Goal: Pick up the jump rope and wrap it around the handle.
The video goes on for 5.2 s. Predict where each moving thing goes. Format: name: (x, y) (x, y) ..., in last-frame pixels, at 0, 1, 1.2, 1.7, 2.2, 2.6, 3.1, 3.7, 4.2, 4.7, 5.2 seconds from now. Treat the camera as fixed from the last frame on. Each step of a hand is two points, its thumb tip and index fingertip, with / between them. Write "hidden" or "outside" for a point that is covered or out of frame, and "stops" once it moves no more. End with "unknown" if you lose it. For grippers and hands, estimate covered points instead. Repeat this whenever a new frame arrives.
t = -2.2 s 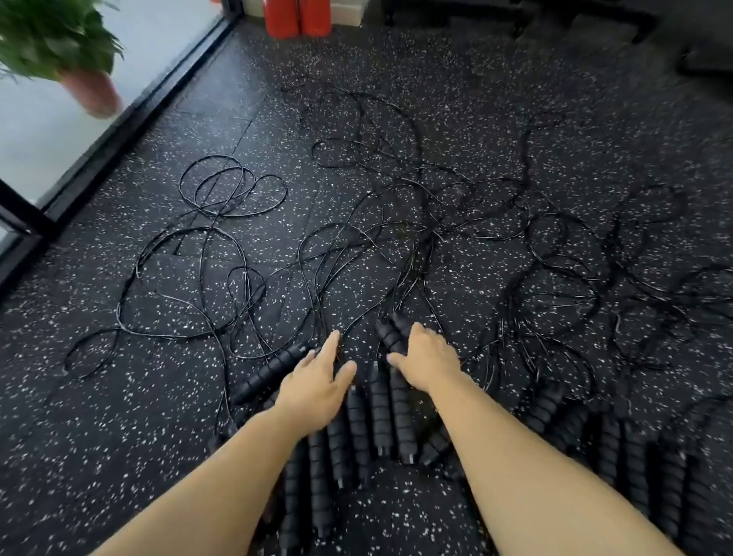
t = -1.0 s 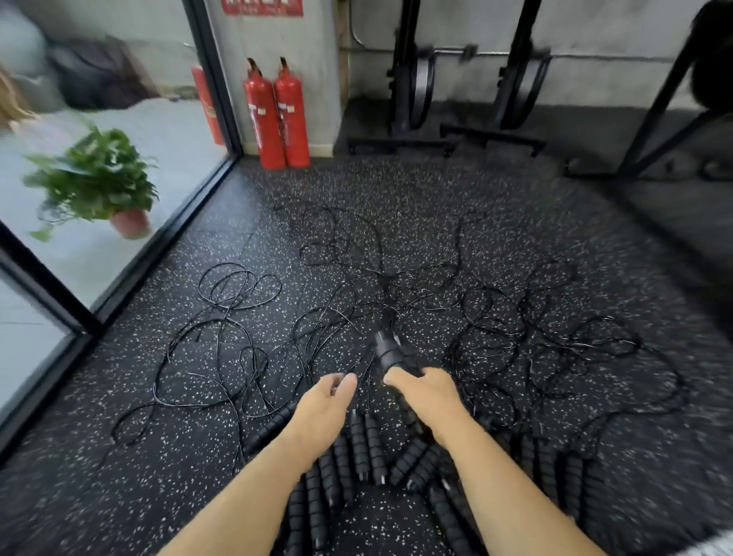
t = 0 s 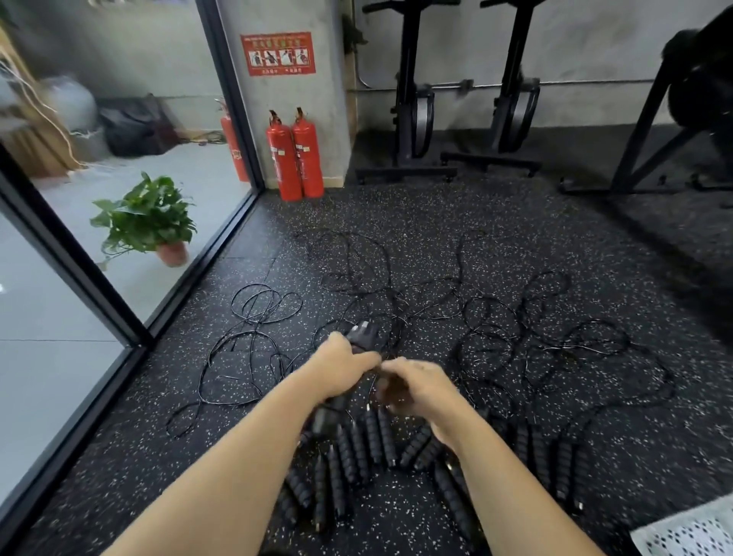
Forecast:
black jump rope with foam handles: (346, 376) (271, 291) (333, 320) (281, 284) (288, 314) (285, 330) (319, 318) (356, 358) (355, 372) (351, 339) (360, 349)
left hand: (380, 357)/(351, 357) (293, 256)/(292, 266) (365, 293)/(360, 299) (305, 252)/(300, 257) (313, 289)/(309, 294) (323, 316)/(316, 319) (349, 319)/(332, 314) (392, 358)/(378, 346) (383, 374)/(386, 345) (371, 346)/(356, 333) (386, 359)/(383, 335)
right hand: (380, 366)/(376, 379) (409, 319)/(407, 330) (377, 296)/(376, 305) (426, 284)/(419, 291) (414, 182)/(396, 189) (441, 231)/(425, 228) (449, 245)/(436, 238) (417, 308)/(404, 333) (415, 290)/(432, 322) (408, 304)/(419, 334) (382, 324)/(397, 335)

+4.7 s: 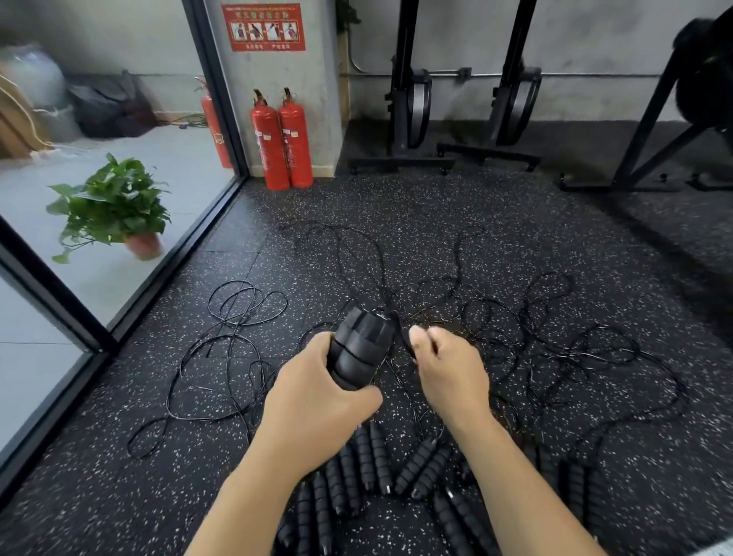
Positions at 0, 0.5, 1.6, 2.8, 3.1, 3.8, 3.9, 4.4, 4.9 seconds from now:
black jump rope with foam handles: (344, 373) (356, 392) (382, 430) (326, 367) (326, 400) (332, 390) (365, 407) (428, 461) (360, 390)
left hand: (370, 388)/(351, 368) (392, 410)/(389, 377) (388, 418)/(401, 375) (355, 359)/(330, 341) (382, 417)/(348, 384) (354, 385)/(318, 385) (378, 412)/(353, 386) (441, 502)/(425, 446) (394, 414)/(366, 390)
right hand: (416, 324)/(430, 363) (384, 354)/(405, 372) (367, 351)/(435, 387) (352, 354)/(352, 374) (360, 370)/(346, 384) (368, 362)/(429, 398) (382, 351)/(449, 389) (406, 360)/(450, 403) (392, 377)/(381, 393)

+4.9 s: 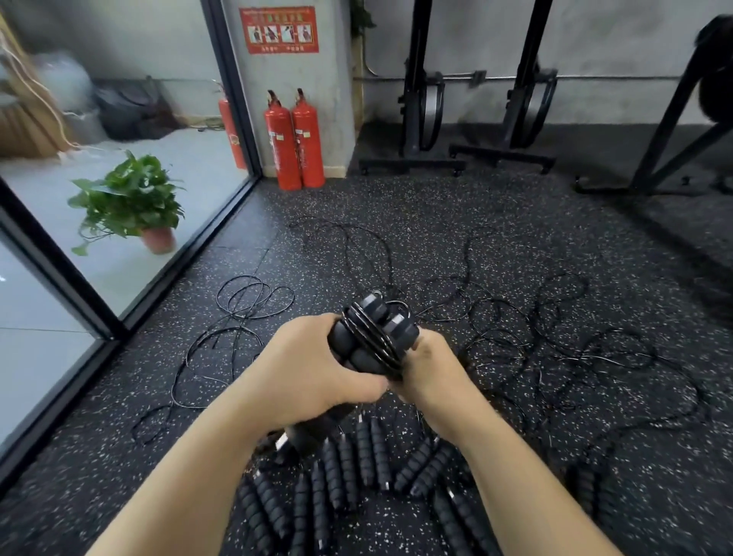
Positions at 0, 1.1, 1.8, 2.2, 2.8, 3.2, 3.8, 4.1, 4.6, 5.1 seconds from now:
black jump rope with foam handles: (349, 365) (299, 328) (390, 401) (413, 422) (389, 344) (312, 318) (337, 354) (404, 425) (443, 426) (391, 353)
left hand: (381, 388)/(354, 365) (323, 343)/(288, 334) (391, 412)/(380, 377) (414, 437)/(409, 407) (400, 390)/(377, 353) (331, 352)/(305, 345) (350, 376)/(319, 348) (404, 424)/(386, 403) (440, 462)/(424, 420) (405, 393)/(395, 339)
right hand: (383, 356)/(371, 369) (373, 320)/(407, 370) (397, 311)/(467, 357) (413, 317)/(458, 368) (428, 351)/(429, 363) (385, 332)/(407, 380) (367, 315)/(429, 368) (379, 325)/(453, 369) (410, 337)/(444, 385) (410, 367)/(415, 389)

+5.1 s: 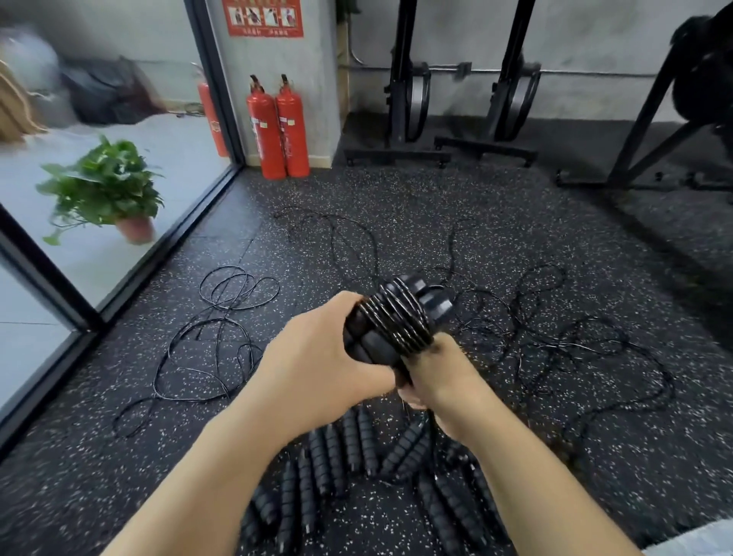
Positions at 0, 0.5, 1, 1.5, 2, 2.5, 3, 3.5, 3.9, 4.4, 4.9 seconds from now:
black jump rope with foam handles: (378, 338) (350, 315) (299, 303) (380, 376) (445, 434) (412, 347) (313, 303) (299, 312) (378, 377) (445, 429) (388, 322)
left hand: (392, 376)/(382, 325) (366, 356)/(341, 298) (312, 325)/(288, 328) (371, 399)/(355, 361) (420, 451)/(408, 410) (401, 403)/(392, 363) (323, 346)/(289, 337) (305, 338)/(277, 328) (369, 369)/(364, 344) (411, 456)/(400, 411) (381, 366)/(363, 339)
right hand: (396, 353)/(402, 373) (362, 304)/(375, 347) (375, 317)/(413, 371) (388, 296)/(461, 343) (406, 330)/(439, 380) (402, 370)/(414, 382) (352, 356)/(378, 387) (345, 344)/(379, 372) (366, 316)/(420, 346) (414, 325)/(449, 377) (388, 353)/(371, 358)

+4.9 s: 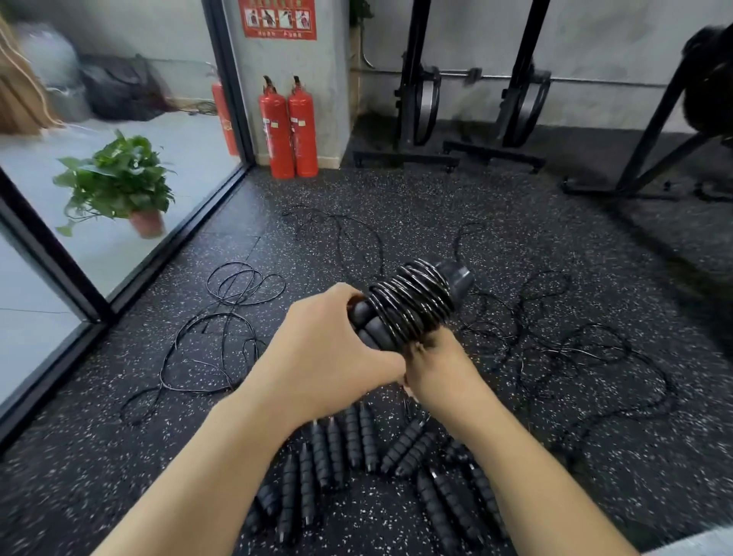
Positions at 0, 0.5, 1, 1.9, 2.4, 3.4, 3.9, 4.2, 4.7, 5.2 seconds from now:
black jump rope with foam handles: (395, 315) (383, 315) (356, 297) (411, 430) (443, 461) (386, 303) (365, 296) (388, 299) (401, 299) (382, 315)
left hand: (388, 355)/(371, 329) (382, 339)/(358, 312) (344, 325)/(321, 313) (383, 402)/(390, 386) (397, 446)/(416, 441) (383, 353)/(415, 347) (357, 325)/(401, 332) (387, 343)/(418, 331) (406, 343)/(414, 321) (421, 347)/(401, 338)
right hand: (394, 346)/(377, 351) (365, 310)/(370, 341) (361, 370)/(359, 378) (381, 396)/(420, 386) (401, 315)/(444, 364) (412, 321)/(409, 363) (408, 352)/(407, 311) (433, 322)/(437, 354) (426, 329)/(443, 363) (411, 352)/(405, 354)

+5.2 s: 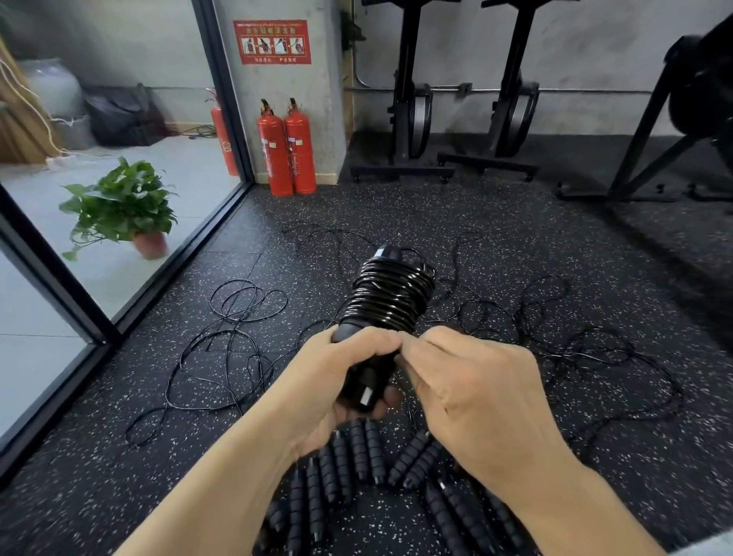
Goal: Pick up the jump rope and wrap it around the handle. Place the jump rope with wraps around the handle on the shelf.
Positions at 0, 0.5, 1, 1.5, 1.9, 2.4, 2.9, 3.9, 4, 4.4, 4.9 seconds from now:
black jump rope with foam handles: (380, 324) (371, 325) (366, 337) (364, 337) (368, 339) (395, 322) (401, 321) outside outside outside outside
left hand: (418, 352)/(400, 346) (385, 335)/(382, 346) (368, 353)/(370, 360) (374, 336)/(377, 356) (395, 341)/(385, 357) (421, 331)/(416, 342) (414, 359)/(385, 299) outside outside outside outside
right hand: (410, 358)/(404, 361) (379, 356)/(385, 326) (363, 371)/(376, 355) (378, 353)/(366, 335) (389, 341)/(386, 343) (440, 314)/(431, 316) (414, 307)/(409, 316) outside outside outside outside

